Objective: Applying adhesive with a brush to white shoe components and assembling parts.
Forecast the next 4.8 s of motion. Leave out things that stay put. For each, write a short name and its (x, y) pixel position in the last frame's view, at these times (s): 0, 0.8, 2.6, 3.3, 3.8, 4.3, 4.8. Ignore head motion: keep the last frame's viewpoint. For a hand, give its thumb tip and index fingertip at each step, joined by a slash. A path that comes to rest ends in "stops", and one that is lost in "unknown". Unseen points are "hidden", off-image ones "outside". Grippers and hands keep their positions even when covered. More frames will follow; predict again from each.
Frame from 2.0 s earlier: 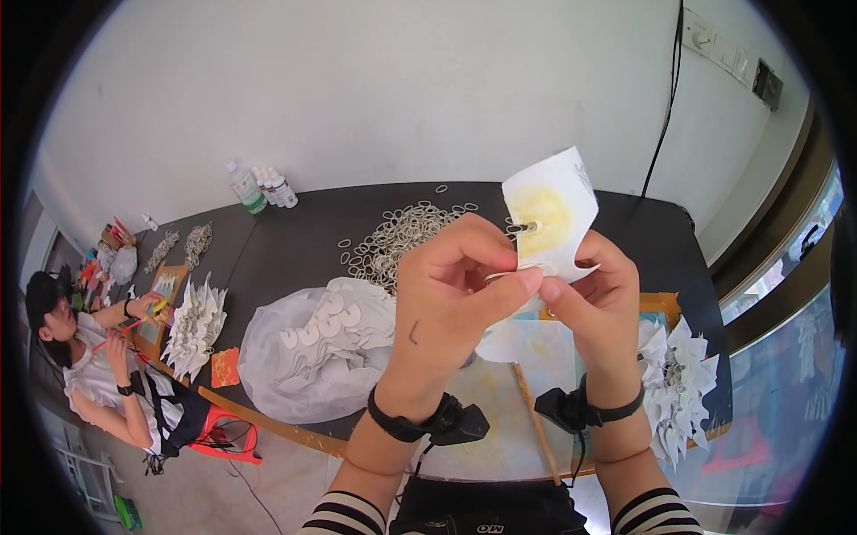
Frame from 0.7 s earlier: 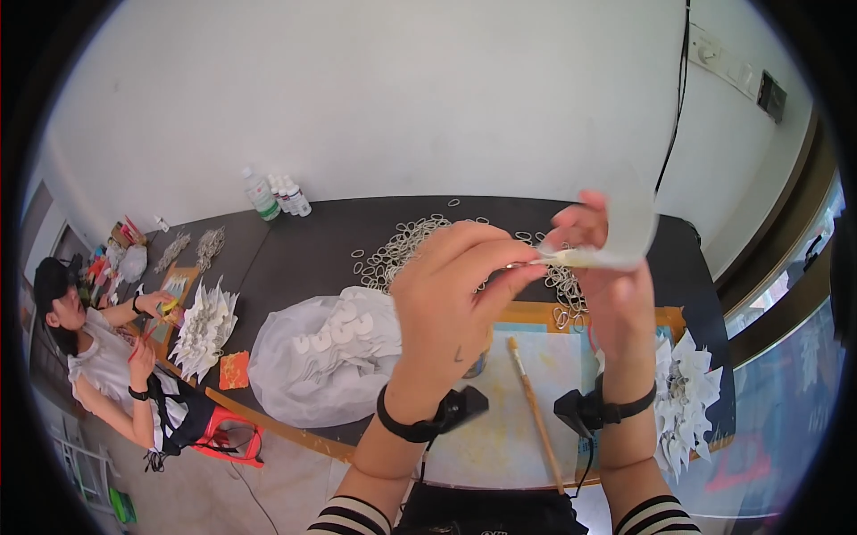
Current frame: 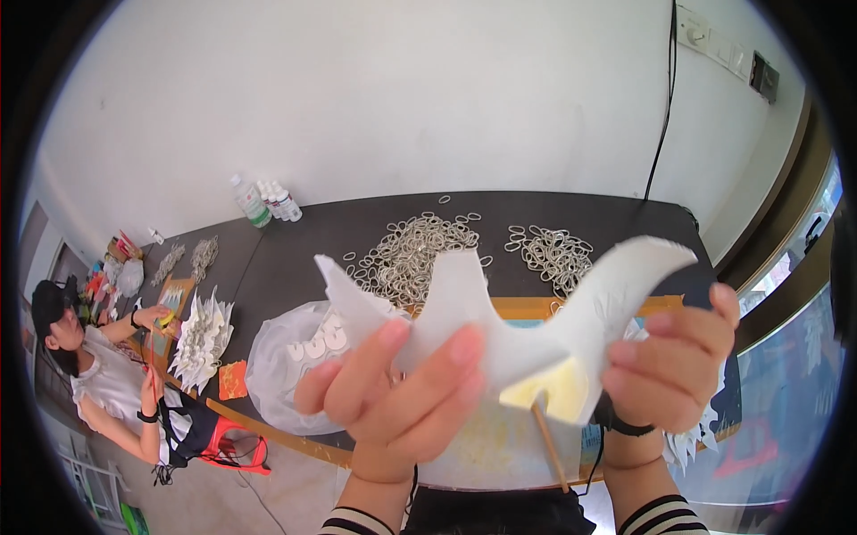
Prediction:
white shoe upper piece: (498, 334) (527, 231) (510, 227) (532, 277) (581, 491) (570, 439) (463, 244)
left hand: (454, 350)/(470, 393) (488, 242)/(473, 237) (487, 236)/(471, 229) (492, 288)/(475, 276) (498, 509)/(500, 494) (464, 464)/(463, 445) (413, 259)/(394, 237)
right hand: (599, 365)/(602, 380) (662, 216)/(671, 210) unknown

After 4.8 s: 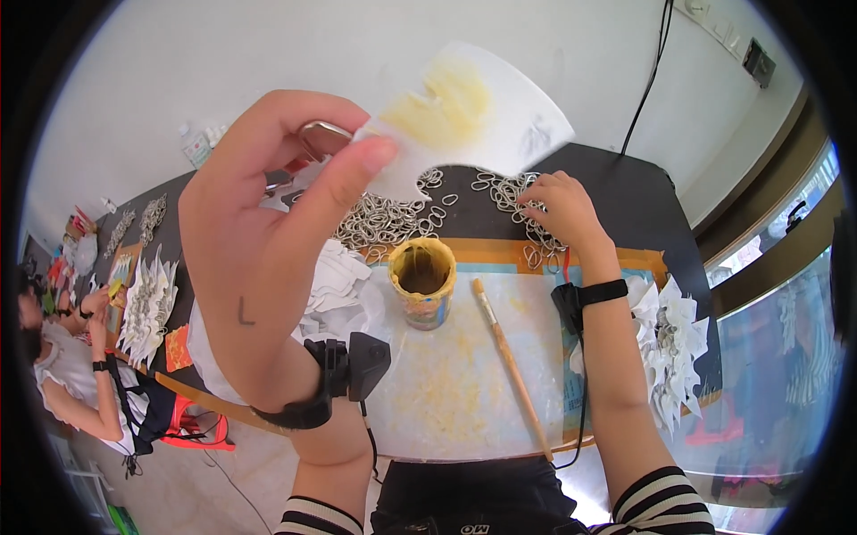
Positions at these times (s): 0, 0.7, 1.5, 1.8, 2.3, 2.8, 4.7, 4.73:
white shoe upper piece: (435, 134) (432, 133) (472, 249) (515, 267) (502, 264) (508, 263) (522, 249) (519, 251)
oval metal ring: hidden hidden (538, 177) (559, 243) (528, 244) (531, 241) (586, 243) (568, 241)
left hand: (366, 151)/(344, 126) (390, 147)/(377, 142) (448, 236)/(430, 219) (484, 254)/(472, 234) (475, 242)/(472, 222) (482, 237)/(481, 219) (477, 231)/(474, 214) (478, 232)/(476, 214)
right hand: (528, 208)/(525, 201) (518, 218)/(542, 203) (551, 182)/(551, 162) (568, 231)/(566, 187) (532, 224)/(531, 176) (534, 225)/(533, 177) (584, 237)/(589, 185) (580, 221)/(584, 172)

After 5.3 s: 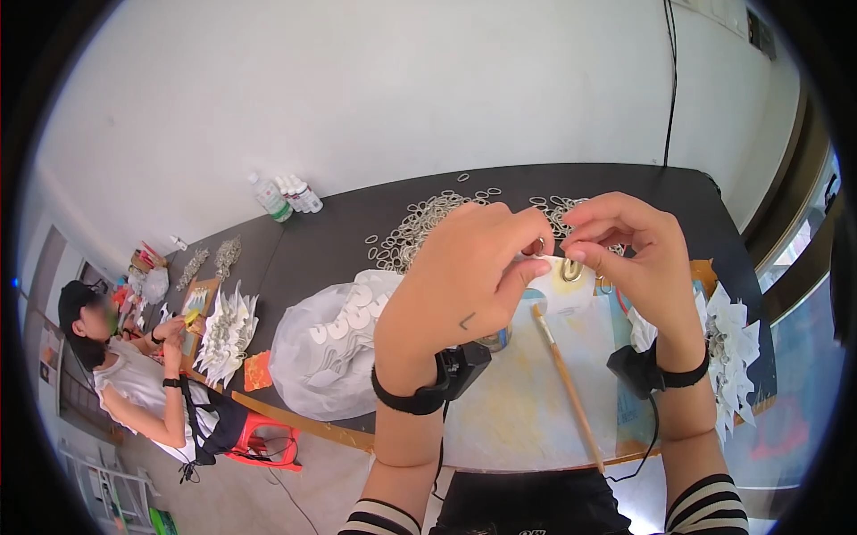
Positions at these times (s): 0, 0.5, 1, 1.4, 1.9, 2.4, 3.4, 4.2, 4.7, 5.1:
white shoe upper piece: (558, 284) (553, 264) (551, 257) (555, 222) (515, 293) (542, 260) (590, 232) (549, 246) (568, 240) (567, 308)
oval metal ring: (570, 266) (573, 259) (572, 249) (560, 257) (586, 351) (595, 317) (605, 292) (580, 228) (585, 232) (588, 236)
left hand: (532, 264)/(530, 254) (557, 276)/(541, 252) (563, 271)/(534, 243) (544, 245)/(512, 240) (509, 309)/(543, 349) (538, 282)/(558, 306) (588, 271)/(598, 244) (600, 264)/(571, 241) (594, 241)/(576, 239) (586, 217)/(584, 235)
right hand: (575, 246)/(570, 212) (574, 240)/(572, 205) (588, 253)/(587, 206) (592, 244)/(597, 233) (611, 293)/(595, 262) (606, 275)/(612, 261) (613, 259)/(621, 240) (601, 245)/(583, 221) (600, 231)/(600, 225) (610, 230)/(612, 232)

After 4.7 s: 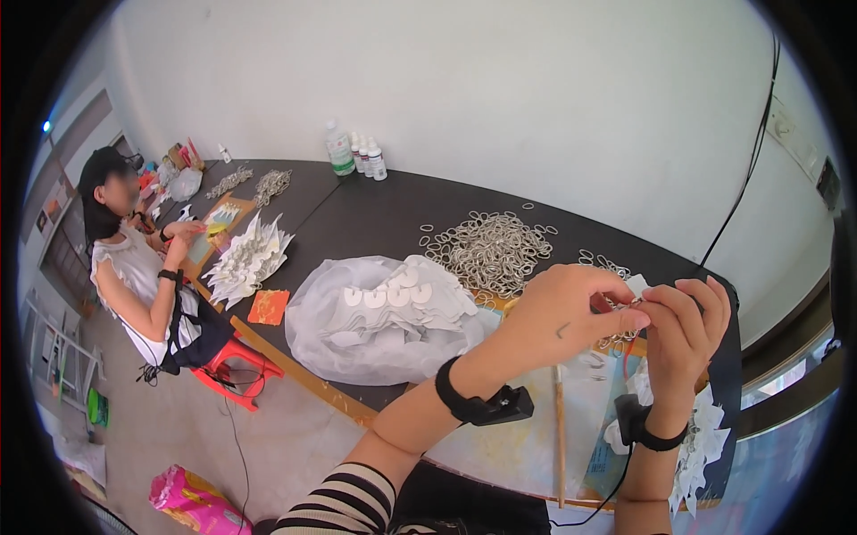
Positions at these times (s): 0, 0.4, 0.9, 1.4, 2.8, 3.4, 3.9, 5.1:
white shoe upper piece: (619, 308) (598, 362) (583, 361) (611, 313) (632, 340) (619, 324) (618, 282) (624, 315)
oval metal ring: (637, 308) (639, 311) (642, 316) hidden (654, 302) (643, 283) (636, 289) (639, 290)
left hand: (640, 317)/(624, 309) (643, 296)/(633, 309) (636, 293)/(625, 311) (635, 290)/(624, 298) (642, 287)/(644, 307) (627, 271)/(630, 286) (627, 282)/(619, 289) (630, 278)/(627, 286)
right hand: (645, 310)/(648, 306) (652, 313)/(655, 315) (654, 316)/(657, 325) (636, 311)/(661, 311) (665, 310)/(668, 302) (651, 303)/(650, 298) (638, 296)/(652, 295) (640, 326)/(647, 327)

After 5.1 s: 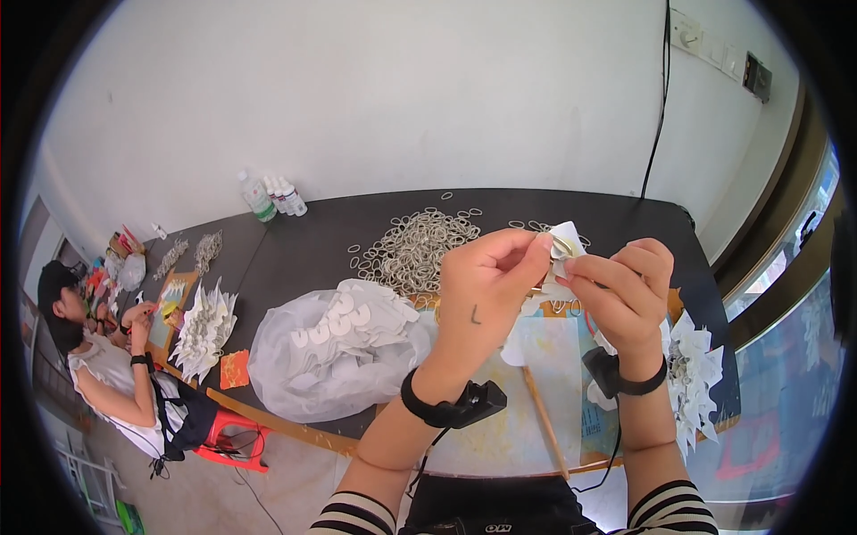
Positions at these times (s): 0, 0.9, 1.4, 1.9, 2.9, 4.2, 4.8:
white shoe upper piece: (552, 278) (567, 284) (546, 273) (528, 290) (565, 289) (562, 277) (566, 242)
oval metal ring: (560, 247) (566, 242) (552, 246) (538, 225) (567, 238) (564, 256) (587, 246)
left hand: (546, 239)/(547, 247) (551, 235)/(559, 248) (537, 233)/(543, 243) (541, 244)/(524, 221) (571, 258)/(547, 236) (551, 239)/(555, 239) (570, 251)/(570, 232)
right hand: (575, 283)/(579, 283) (585, 264)/(589, 253) (568, 278)/(559, 273) (561, 281)/(549, 262) (588, 241)/(590, 229) (574, 277)/(579, 266) (590, 243)/(605, 227)

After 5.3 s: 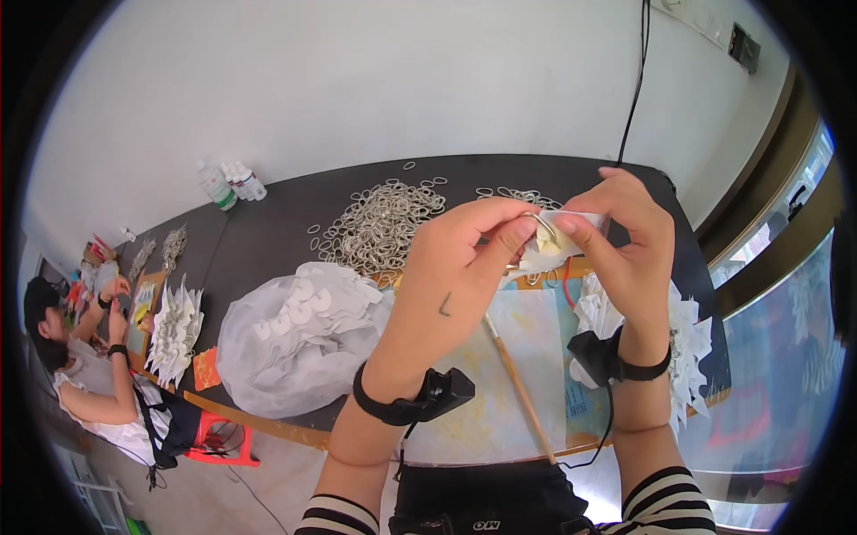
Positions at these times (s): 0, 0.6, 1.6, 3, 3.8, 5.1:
white shoe upper piece: (552, 251) (529, 265) (530, 246) (518, 252) (528, 256) (530, 259)
oval metal ring: (541, 229) (528, 225) (526, 215) (516, 206) (523, 211) hidden
left hand: (528, 227)/(533, 216) (515, 218)/(525, 218) (509, 211)/(526, 188) (508, 207)/(503, 202) (525, 212)/(519, 201) (521, 202)/(519, 203)
right hand: (563, 220)/(567, 209) (549, 260)/(555, 246) (542, 202)/(557, 201) (526, 209)/(538, 207) (531, 219)/(545, 209) (591, 169)/(578, 146)

